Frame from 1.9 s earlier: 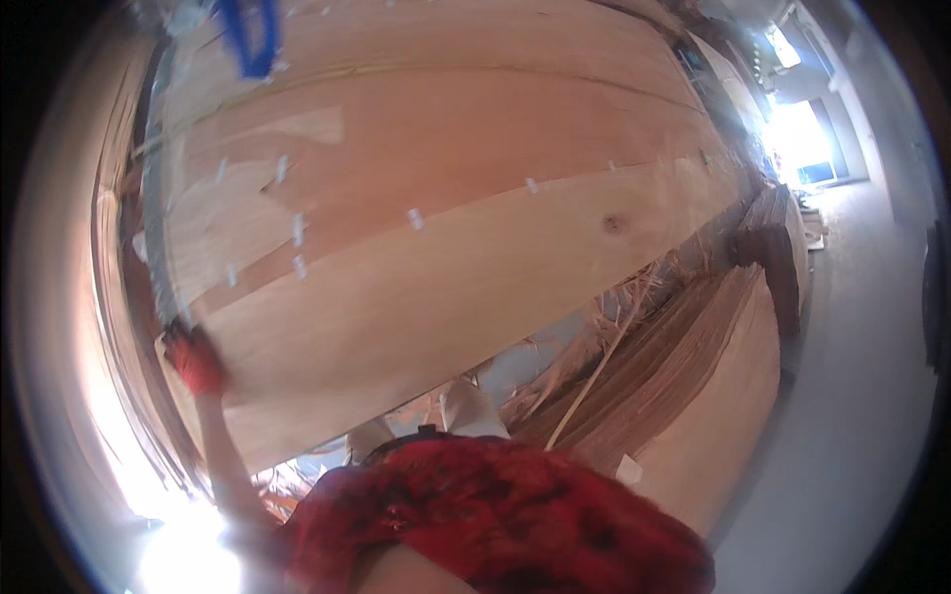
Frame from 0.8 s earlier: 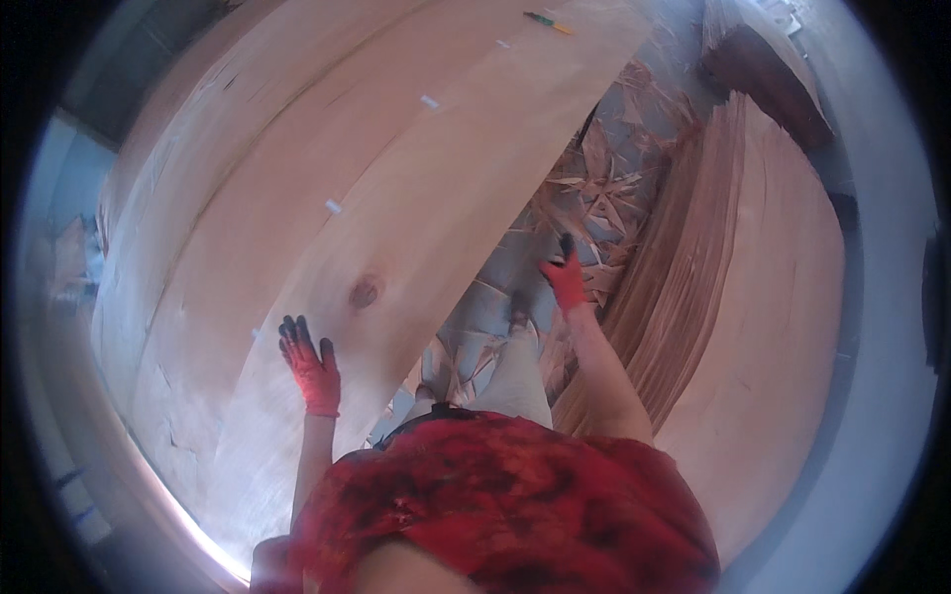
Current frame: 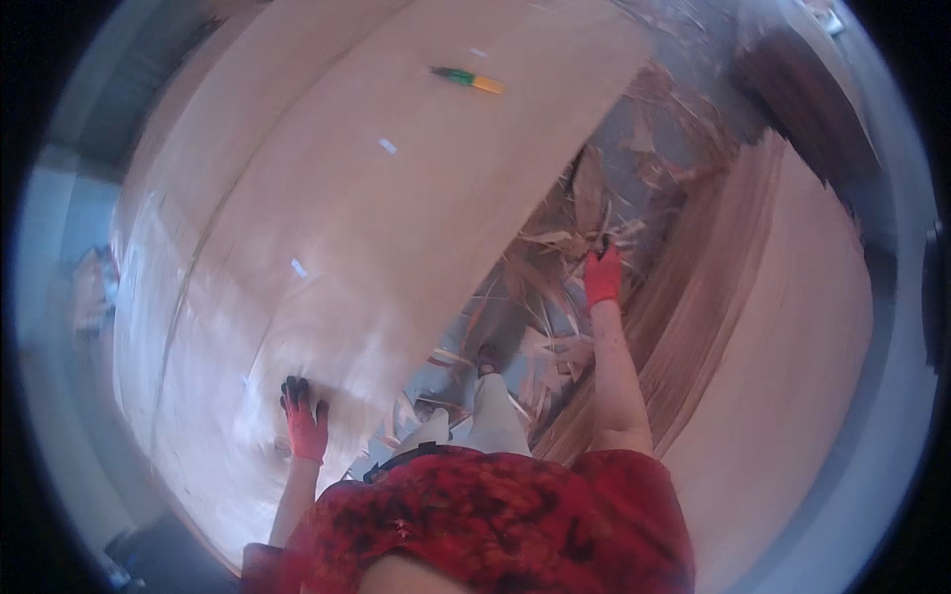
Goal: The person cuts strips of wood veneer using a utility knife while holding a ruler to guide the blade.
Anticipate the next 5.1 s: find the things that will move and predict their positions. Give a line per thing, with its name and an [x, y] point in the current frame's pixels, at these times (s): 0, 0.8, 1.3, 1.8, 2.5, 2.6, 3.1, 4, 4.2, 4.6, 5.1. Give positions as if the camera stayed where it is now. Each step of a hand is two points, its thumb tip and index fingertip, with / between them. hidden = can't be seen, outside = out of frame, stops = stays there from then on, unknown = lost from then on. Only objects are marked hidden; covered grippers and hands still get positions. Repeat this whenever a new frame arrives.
green and yellow utility knife: [468, 79] [466, 57] [420, 193] [420, 388] [339, 363] [320, 359] [327, 365] [300, 444] [298, 457] [285, 469] [310, 461]
long pale veneer sheet: [334, 379] [334, 379] [334, 379] [334, 379] [282, 401] [271, 397] [258, 432] [265, 504] stops
left hand: [320, 408]/[299, 384] [325, 405]/[303, 383] [328, 406]/[305, 386] [327, 399]/[303, 379] [305, 534]/[298, 535] [312, 500]/[301, 500] [309, 453]/[287, 452] [275, 465]/[255, 464] stops
right hand: [579, 254]/[593, 241] [479, 66]/[479, 58] [401, 212]/[411, 209] [410, 399]/[399, 387] [327, 368]/[315, 368] [304, 361]/[292, 363] [312, 374]/[300, 363] [301, 455]/[290, 433] [298, 466]/[286, 447] [290, 474]/[270, 464] [318, 465]/[300, 457]

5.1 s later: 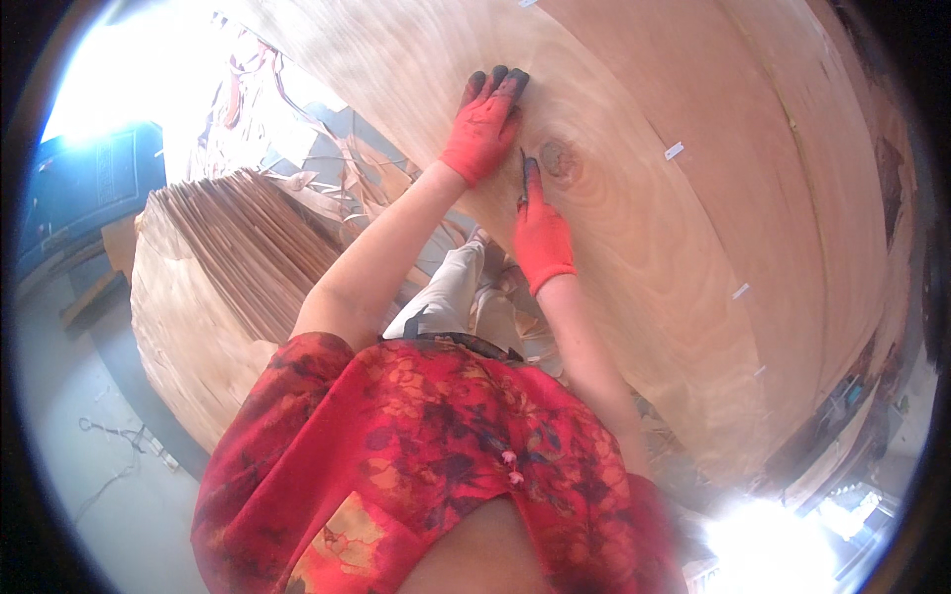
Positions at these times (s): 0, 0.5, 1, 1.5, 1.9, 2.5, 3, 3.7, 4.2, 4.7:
green and yellow utility knife: [525, 181] [622, 232] [569, 136] [563, 126] [614, 207] [620, 267] [567, 198] [574, 194] [579, 174] [654, 128]
left hand: [518, 113]/[523, 77] [542, 138]/[525, 75] [540, 141]/[517, 70] [537, 147]/[527, 86] [539, 140]/[528, 84] [539, 134]/[526, 81] [526, 117]/[529, 87] [524, 124]/[531, 87] [532, 139]/[527, 86] [530, 140]/[526, 86]
right hand: [523, 203]/[532, 165] [641, 251]/[618, 221] [595, 152]/[561, 128] [589, 136]/[553, 117] [618, 229]/[617, 195] [606, 272]/[627, 245] [578, 202]/[582, 185] [579, 202]/[585, 185] [572, 175]/[578, 152] [615, 131]/[631, 111]

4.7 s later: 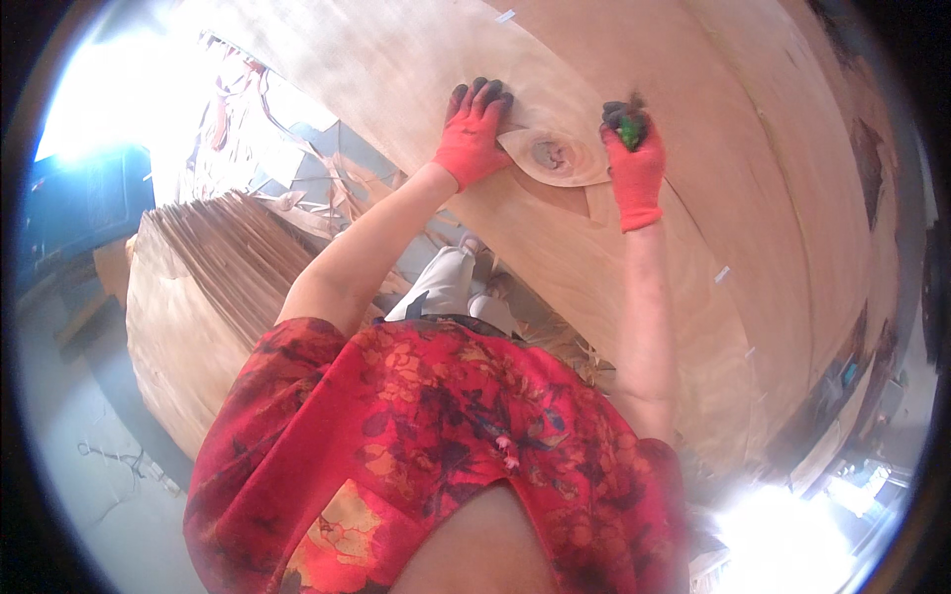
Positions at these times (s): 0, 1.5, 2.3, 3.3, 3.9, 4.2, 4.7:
green and yellow utility knife: [632, 129] [692, 356] [313, 1] outside outside outside outside
left hand: [517, 147]/[512, 96] [518, 126]/[505, 85] [204, 109]/[199, 96] outside outside stops
right hand: [596, 134]/[610, 114] [675, 351]/[687, 342] outside outside outside outside outside

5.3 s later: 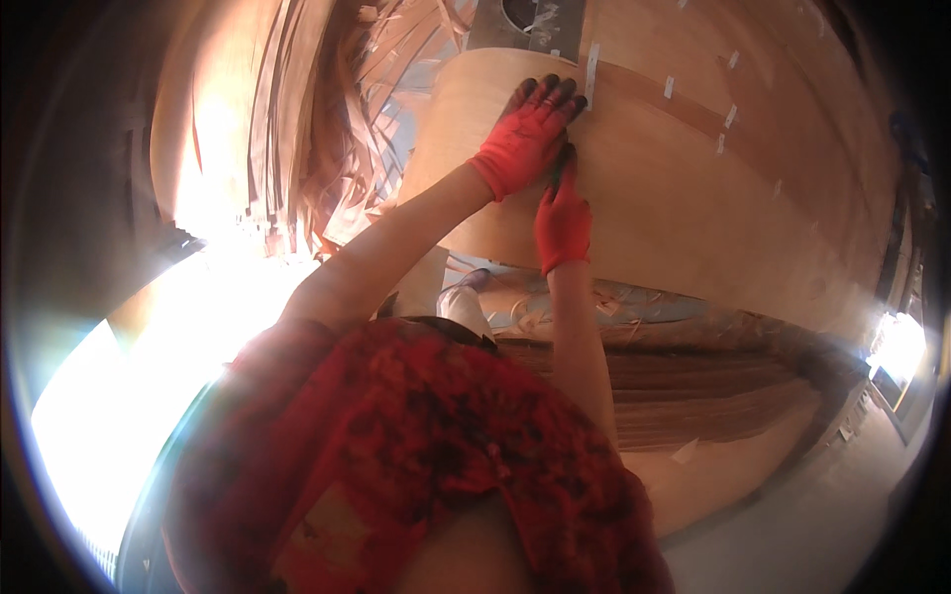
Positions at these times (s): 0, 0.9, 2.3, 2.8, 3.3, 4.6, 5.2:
green and yellow utility knife: [560, 168] [517, 296] [536, 345] [592, 309] [642, 238] [716, 281] [709, 199]
rectangular veneer offcut: [473, 134] [473, 134] [532, 290] [594, 292] [638, 264] hidden hidden
left hand: [561, 134]/[572, 100] [552, 139]/[564, 111] [630, 212]/[657, 205] [667, 232]/[695, 225] [651, 229]/[678, 209] [660, 253]/[685, 232] [554, 117]/[561, 101]
right hand: [551, 181]/[572, 145] [502, 314]/[522, 282] [532, 358]/[534, 343] [585, 307]/[586, 303] [638, 234]/[638, 229] [712, 290]/[735, 279] [697, 207]/[719, 191]

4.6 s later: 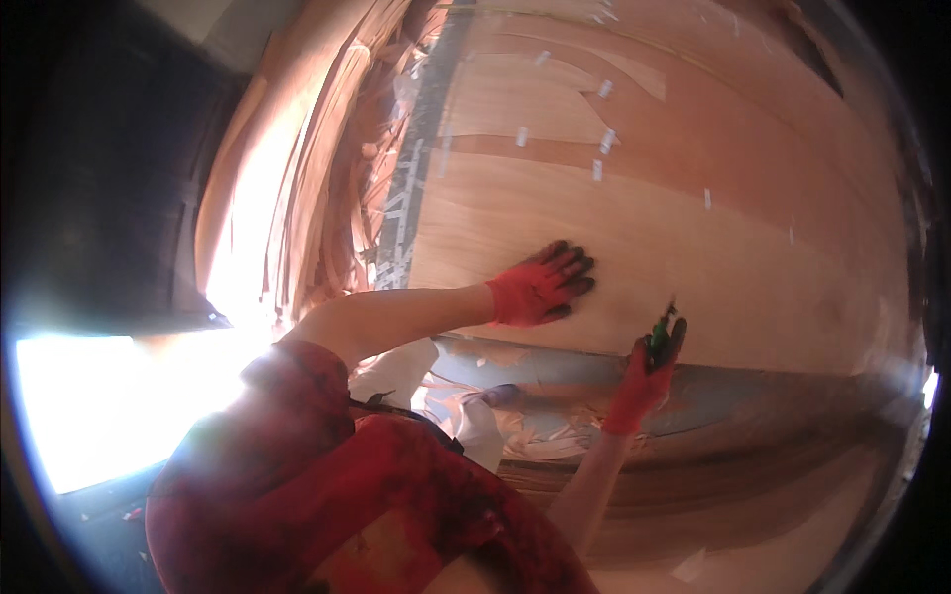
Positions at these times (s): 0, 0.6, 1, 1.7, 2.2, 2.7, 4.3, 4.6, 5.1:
green and yellow utility knife: [658, 337] [633, 250] [581, 220] [580, 233] stops
roll of white tape: hidden hidden hidden [414, 125] [342, 81] [206, 38] [347, 102] [358, 106] hidden
left hand: [568, 313]/[592, 282] [413, 189]/[419, 175] [315, 205]/[317, 202] [404, 117]/[424, 130] [345, 81]/[353, 76] [199, 52]/[215, 38] [328, 98]/[349, 98] [344, 109]/[355, 117] [448, 133]/[451, 134]
right hand: [645, 344]/[677, 325] [600, 252]/[623, 228] [512, 231]/[528, 204] [399, 194]/[415, 177] [380, 127]/[400, 115] [340, 81]/[346, 54] [333, 123]/[337, 124] [345, 131]/[345, 137] [360, 140]/[391, 122]

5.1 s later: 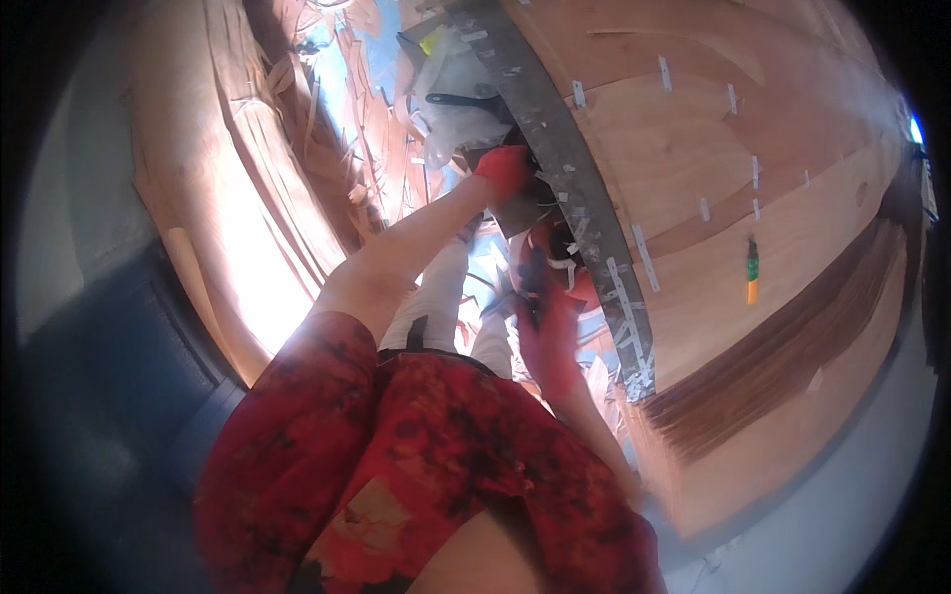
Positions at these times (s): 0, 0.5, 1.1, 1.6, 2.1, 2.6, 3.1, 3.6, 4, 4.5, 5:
strip of white tape: hidden hidden [325, 180] [498, 374] [651, 432] [752, 387] [789, 352] [690, 382] [665, 363] stops
left hand: [533, 172]/[526, 165] [527, 168]/[524, 168] [194, 217]/[190, 223] [489, 376]/[488, 371] [653, 458]/[661, 449] [730, 409]/[742, 378] [770, 364]/[769, 362] [690, 355]/[689, 348] [660, 327]/[659, 321] [658, 321]/[658, 316] [655, 318]/[655, 314]
right hand: [523, 297]/[546, 253] [516, 216]/[523, 199] [516, 206]/[520, 181] [517, 393]/[525, 371] [627, 428]/[635, 423] [738, 394]/[750, 384] [786, 355]/[788, 349] [780, 333]/[779, 323] [743, 328]/[739, 321] [718, 322]/[711, 312] [688, 301]/[674, 295]

